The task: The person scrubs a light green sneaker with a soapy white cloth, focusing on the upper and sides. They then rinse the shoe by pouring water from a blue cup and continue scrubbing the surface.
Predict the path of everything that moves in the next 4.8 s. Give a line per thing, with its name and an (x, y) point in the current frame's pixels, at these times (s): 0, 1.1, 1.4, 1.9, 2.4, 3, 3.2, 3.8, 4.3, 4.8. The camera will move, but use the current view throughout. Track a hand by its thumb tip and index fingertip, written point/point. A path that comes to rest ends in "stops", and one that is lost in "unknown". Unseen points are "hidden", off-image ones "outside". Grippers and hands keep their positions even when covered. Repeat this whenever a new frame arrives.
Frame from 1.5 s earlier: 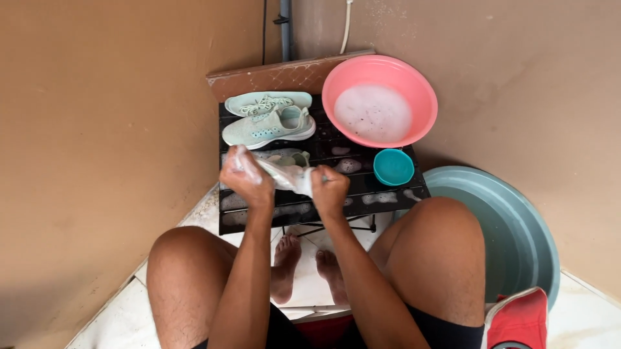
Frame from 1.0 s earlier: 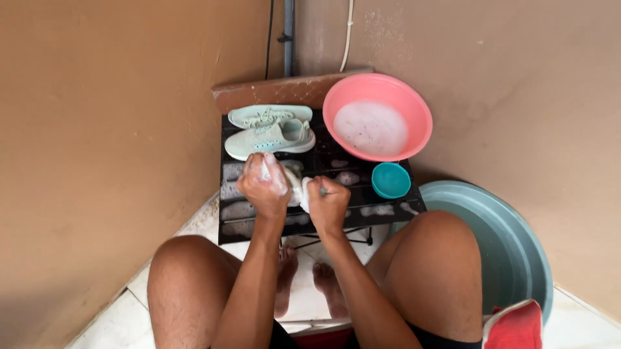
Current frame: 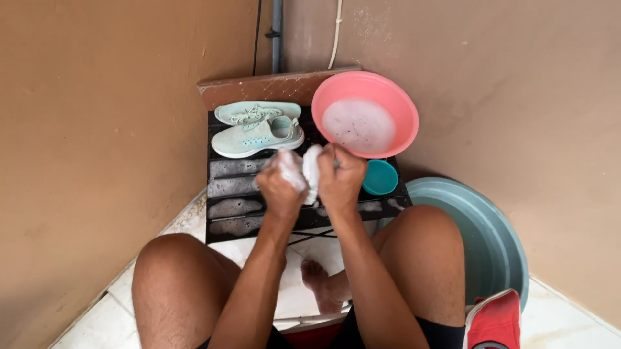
light green sneaker without laces: (303, 180) (260, 170) (293, 183) (297, 191) (287, 181) (293, 183) (317, 170) (310, 164) (302, 167) (297, 165)
pale green and white scrub brush: (312, 167) (288, 201) (339, 123) (363, 131) (362, 121) (362, 121) (362, 121) hidden hidden hidden
small teal plastic cup: (379, 177) (379, 177) (379, 177) (379, 177) (379, 177) (370, 178) (364, 179) (353, 129) (332, 121) (330, 111)
left hand: (296, 155)/(293, 157) (226, 138)/(237, 150) (261, 165)/(238, 151) (249, 163)/(263, 172) (345, 197)/(337, 174) (319, 208)/(334, 183) (321, 197)/(331, 159) (320, 173)/(319, 122) (324, 165)/(305, 133) (299, 165)/(302, 123)
right hand: (329, 145)/(328, 172) (292, 175)/(293, 199) (328, 113)/(342, 117) (359, 120)/(370, 116) (385, 168)/(406, 185) (385, 176)/(375, 174) (379, 175)/(370, 175) (378, 130)/(365, 126) (357, 118)/(347, 111) (353, 107)/(345, 100)

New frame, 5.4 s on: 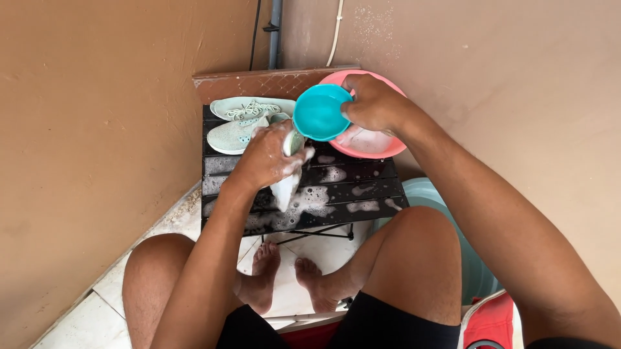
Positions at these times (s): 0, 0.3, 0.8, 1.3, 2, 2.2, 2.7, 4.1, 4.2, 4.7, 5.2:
light green sneaker without laces: (288, 172) (286, 174) (284, 174) (290, 168) (285, 170) (287, 170) (289, 166) (298, 162) (298, 163) (302, 165) (301, 168)
small teal plastic cup: (322, 112) (317, 109) (316, 107) (320, 105) (320, 107) (318, 105) (315, 101) (315, 98) (315, 98) (309, 97) (299, 99)
left hand: (306, 152)/(305, 127) (301, 140)/(307, 139) (285, 133)/(293, 136) (306, 144)/(290, 135) (292, 132)/(282, 135) (294, 137)/(285, 138) (298, 146)/(301, 124) (296, 136)/(301, 115) (295, 136)/(303, 118) (299, 139)/(307, 119) (286, 129)/(300, 121)
right hand: (340, 112)/(337, 105) (340, 106)/(336, 98) (334, 106)/(330, 93) (344, 104)/(337, 89) (345, 106)/(335, 91) (342, 106)/(332, 87) (337, 101)/(332, 84) (334, 102)/(334, 79) (332, 102)/(329, 77) (325, 103)/(324, 74) (308, 117)/(299, 74)

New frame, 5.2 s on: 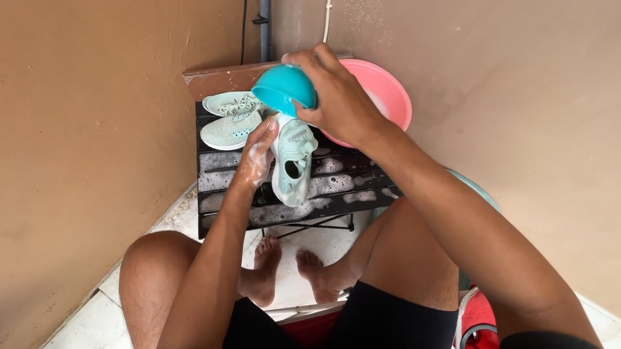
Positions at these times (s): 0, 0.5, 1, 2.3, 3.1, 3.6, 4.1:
light green sneaker without laces: (292, 161) (282, 182) (288, 185) (283, 179) stops
small teal plastic cup: (284, 90) (299, 108) (317, 158) (386, 218) (382, 165) (374, 166) (373, 168)
left hand: (277, 122)/(291, 114) (267, 129)/(269, 132) (298, 162)/(276, 140) (395, 189)/(397, 178) (353, 152)/(366, 160) (337, 154)/(350, 167) (343, 174)/(341, 173)
right hand: (296, 109)/(284, 64) (297, 115)/(306, 81) (319, 153)/(322, 140) (384, 227)/(385, 222) (393, 173)/(387, 159) (387, 171)/(380, 161) (386, 161)/(400, 166)

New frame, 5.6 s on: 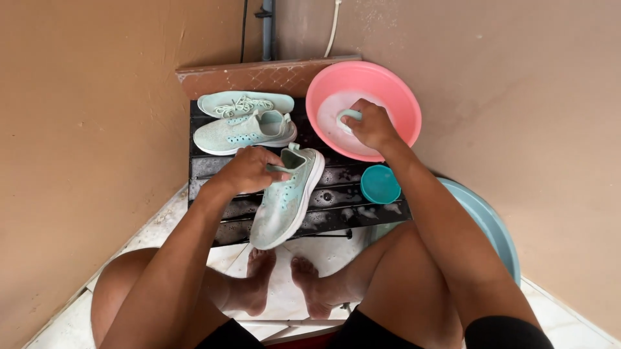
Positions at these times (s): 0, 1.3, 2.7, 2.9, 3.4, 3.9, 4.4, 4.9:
light green sneaker without laces: (288, 197) (296, 189) (290, 174) (288, 175) (271, 180) (296, 166) (284, 181) (264, 193)
pale green and white scrub brush: (349, 119) (308, 170) (315, 161) (318, 157) (311, 154) (294, 194) (303, 179) (260, 195)
left hand: (287, 177)/(286, 176) (290, 204)/(288, 169) (286, 166)/(278, 166) (284, 158)/(285, 161) (251, 153)/(258, 165) (272, 154)/(287, 169) (271, 155)/(279, 168) (257, 175)/(263, 173)
right hand: (345, 117)/(352, 114) (305, 166)/(315, 166) (307, 162)/(319, 159) (310, 156)/(317, 158) (299, 155)/(313, 163) (278, 183)/(291, 195) (281, 167)/(290, 179) (251, 203)/(264, 197)

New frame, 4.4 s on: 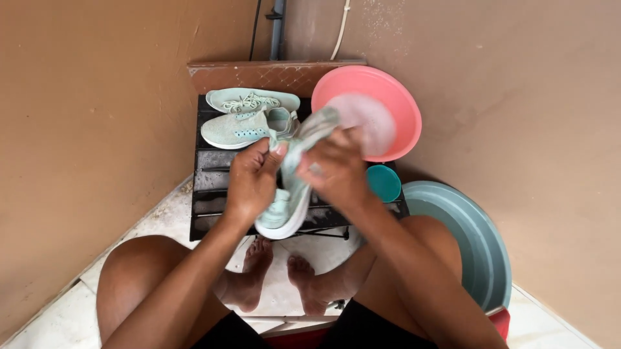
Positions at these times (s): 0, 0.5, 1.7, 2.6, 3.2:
light green sneaker without laces: (294, 173) (269, 187) (279, 193) stops
pale green and white scrub brush: (314, 169) (268, 187) (282, 187) (276, 178) (273, 185)
left hand: (282, 146)/(289, 160) (263, 169)/(269, 168) (267, 176)/(279, 169) (265, 168)/(269, 168) (269, 168)/(271, 171)
right hand: (293, 157)/(302, 169) (258, 194)/(271, 190) (275, 193)/(276, 190) (270, 179)/(276, 181) (271, 188)/(274, 190)

